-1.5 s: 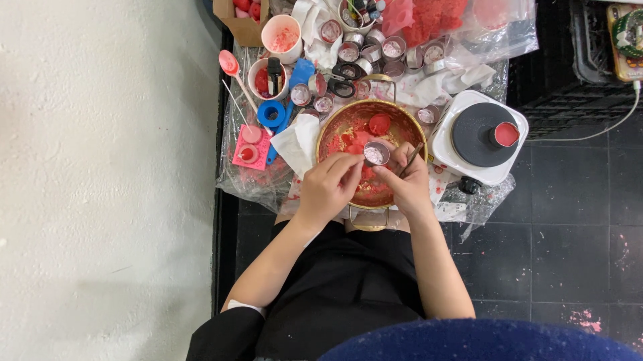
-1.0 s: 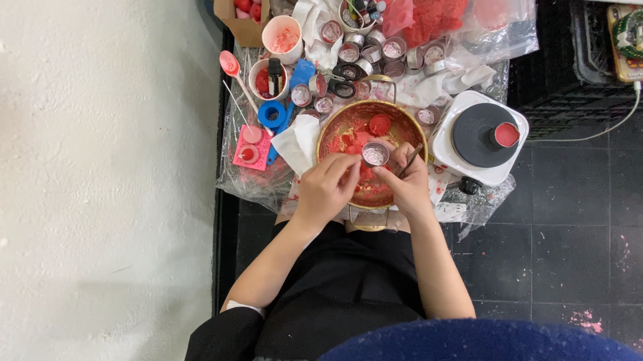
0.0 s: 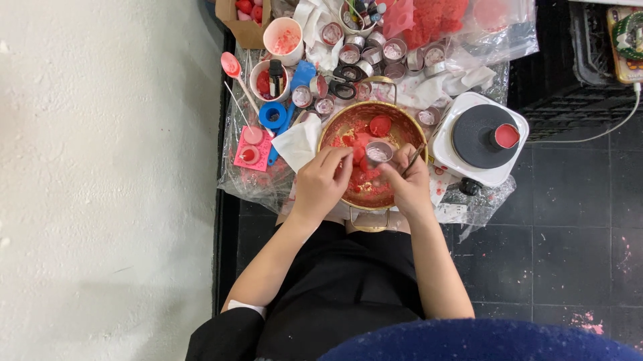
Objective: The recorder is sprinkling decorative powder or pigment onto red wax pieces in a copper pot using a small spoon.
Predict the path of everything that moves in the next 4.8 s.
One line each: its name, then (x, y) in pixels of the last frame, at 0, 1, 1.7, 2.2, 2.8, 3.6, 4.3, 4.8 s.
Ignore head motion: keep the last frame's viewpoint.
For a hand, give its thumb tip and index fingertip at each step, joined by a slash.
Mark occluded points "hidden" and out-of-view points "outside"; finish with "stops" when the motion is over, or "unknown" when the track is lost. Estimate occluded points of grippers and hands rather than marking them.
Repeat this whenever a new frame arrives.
short candle wick: hidden hidden hidden hidden hidden (352, 147) (345, 165) (353, 146)
left hand: (350, 156)/(348, 151) (362, 162)/(362, 162) (364, 168)/(365, 168) (362, 163)/(357, 163) (359, 163)/(356, 160) (358, 160)/(358, 141) (355, 165)/(349, 161) (358, 153)/(351, 154)

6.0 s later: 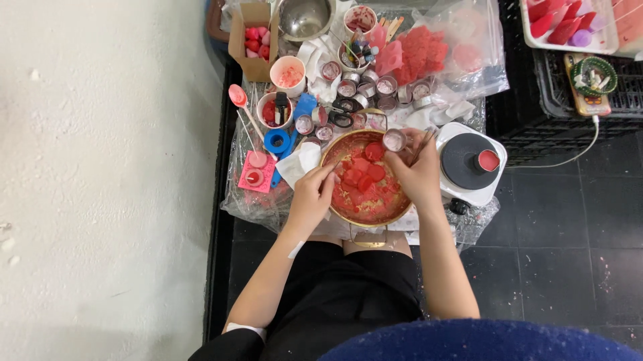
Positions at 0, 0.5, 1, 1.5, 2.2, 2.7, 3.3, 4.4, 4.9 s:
empty metal tealight cup: (394, 140) (382, 138) (378, 138) (371, 83) hidden hidden hidden hidden hidden
metal tweezers: (423, 144) (409, 144) (406, 144) (392, 153) (371, 166) (377, 186) (373, 186) (376, 190) (372, 184)
short candle wick: (337, 164) (342, 158) (356, 165) (360, 169) (359, 154) (369, 168) (364, 161) hidden hidden
left hand: (332, 174)/(336, 164) (338, 171)/(345, 153) (359, 190)/(359, 186) (361, 192)/(359, 189) (362, 168)/(364, 153) (370, 175)/(369, 168) (366, 165)/(364, 163) (373, 187)/(371, 176) (367, 175)/(368, 172)
right hand: (388, 152)/(407, 138) (385, 150)/(403, 145) (381, 150)/(400, 146) (367, 90)/(384, 78) (361, 173)/(364, 174) (372, 176)/(378, 173) (371, 176)/(378, 175) (363, 189)/(359, 177) (361, 185)/(361, 173)

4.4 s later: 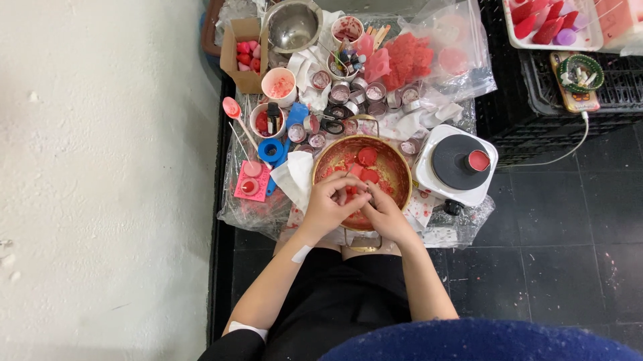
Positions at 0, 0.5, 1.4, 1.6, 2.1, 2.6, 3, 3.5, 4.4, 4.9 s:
metal tweezers: (370, 202) (365, 195) (380, 188) (385, 187) (387, 192) (382, 186) (374, 188) (373, 178) (362, 189) (366, 189)
short candle wick: hidden hidden hidden hidden hidden (339, 191) (326, 181) (323, 181) (357, 183) (354, 183)
left hand: (365, 199)/(363, 188) (359, 187)/(360, 184) (347, 185)/(355, 185) (346, 185)/(356, 186) (350, 192)/(357, 192) (336, 187)/(347, 180) (331, 184)/(330, 176) (329, 182)/(326, 176) (349, 191)/(352, 179) (343, 187)/(345, 179)
right hand: (357, 200)/(352, 190) (355, 197)/(354, 185) (362, 192)/(362, 191) (361, 194)/(364, 184) (361, 195)/(361, 194) (367, 182)/(366, 195) (359, 186)/(359, 190) (363, 181)/(362, 167) (363, 193)/(352, 187) (366, 195)/(350, 183)

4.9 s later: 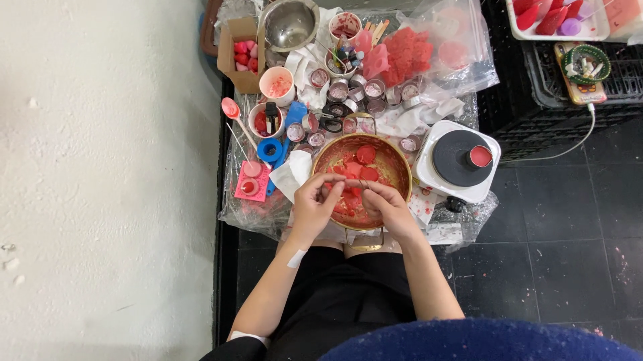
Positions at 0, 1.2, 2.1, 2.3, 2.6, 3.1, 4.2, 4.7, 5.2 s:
metal tealight cup with red wax: (479, 156) (479, 156) (479, 156) (479, 156) (479, 156) (479, 156) (478, 159) (414, 166) (351, 176)
metal tweezers: (366, 188) (379, 184) (392, 185) (390, 177) (412, 176) (506, 175) (497, 169) (442, 175) (381, 173)
short candle wick: (353, 182) hidden hidden hidden hidden hidden hidden hidden (291, 176)
left hand: (342, 186)/(343, 179) (352, 190)/(345, 190) (341, 194)/(344, 191) (340, 194)/(344, 191) (339, 196)/(344, 190) (342, 199)/(342, 194) (344, 199)/(343, 194) (336, 197)/(338, 195) (303, 191)/(310, 188)
right hand: (365, 193)/(349, 182) (375, 186)/(378, 176) (379, 184)/(376, 178) (378, 182)/(378, 170) (407, 177)/(404, 169) (493, 175)/(510, 165) (482, 169)/(492, 166) (432, 175)/(441, 170) (373, 176)/(373, 177)

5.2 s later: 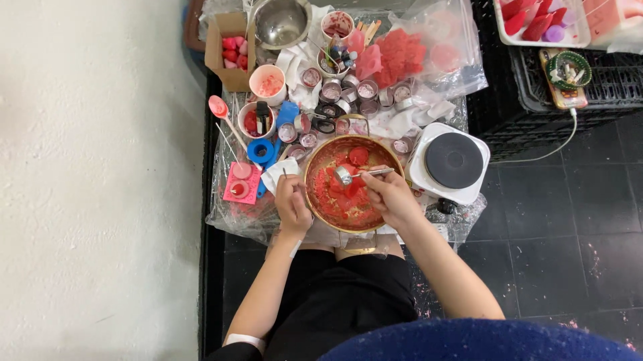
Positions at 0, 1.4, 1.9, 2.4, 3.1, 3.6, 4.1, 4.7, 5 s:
metal tealight cup with red wax: (344, 175) (372, 158) (374, 158) (380, 160) (388, 159) stops
metal tweezers: (373, 172) (386, 172) (386, 173) (392, 174) stops
short candle wick: (284, 173) (290, 164) stops
left hand: (297, 189)/(303, 187) (302, 174)/(301, 182) stops
right hand: (365, 175)/(365, 177) (393, 167)/(391, 166) (394, 166)/(391, 167) (397, 169)/(393, 169) (402, 168)/(400, 167) stops

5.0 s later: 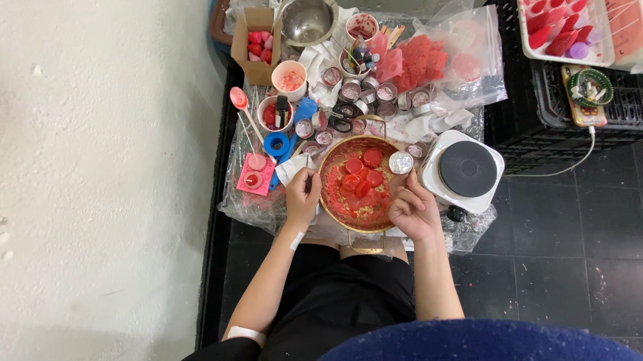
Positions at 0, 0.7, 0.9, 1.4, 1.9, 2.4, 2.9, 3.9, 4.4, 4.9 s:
metal tealight cup with red wax: (400, 162) (398, 163) (391, 161) (389, 162) (391, 164) (392, 165) (387, 165) (378, 164) (374, 166) (360, 176)
metal tweezers: (409, 178) (408, 177) (402, 176) (400, 177) (399, 177) (396, 178) (392, 183) (389, 178) (400, 177) (391, 194)
folded white tissue: (293, 167) (293, 167) (296, 170) (306, 160) (377, 155) (370, 160) (369, 166) (346, 161) (292, 166) (290, 166)
left hand: (318, 175)/(316, 181) (308, 176)/(311, 172) (316, 191)/(292, 170) (312, 176)/(303, 170) (370, 183)/(388, 166) (360, 185)/(363, 181) (360, 191)/(378, 178) (346, 186)/(359, 174) (305, 189)/(300, 169) (355, 198)/(340, 164)
right hand: (414, 172)/(411, 172) (414, 172)/(412, 169) (410, 172)/(408, 173) (409, 171)/(406, 176) (407, 172)/(402, 176) (404, 174)/(400, 175) (402, 173)/(397, 176) (398, 173)/(393, 177) (398, 178)/(399, 177) (376, 195)/(389, 191)

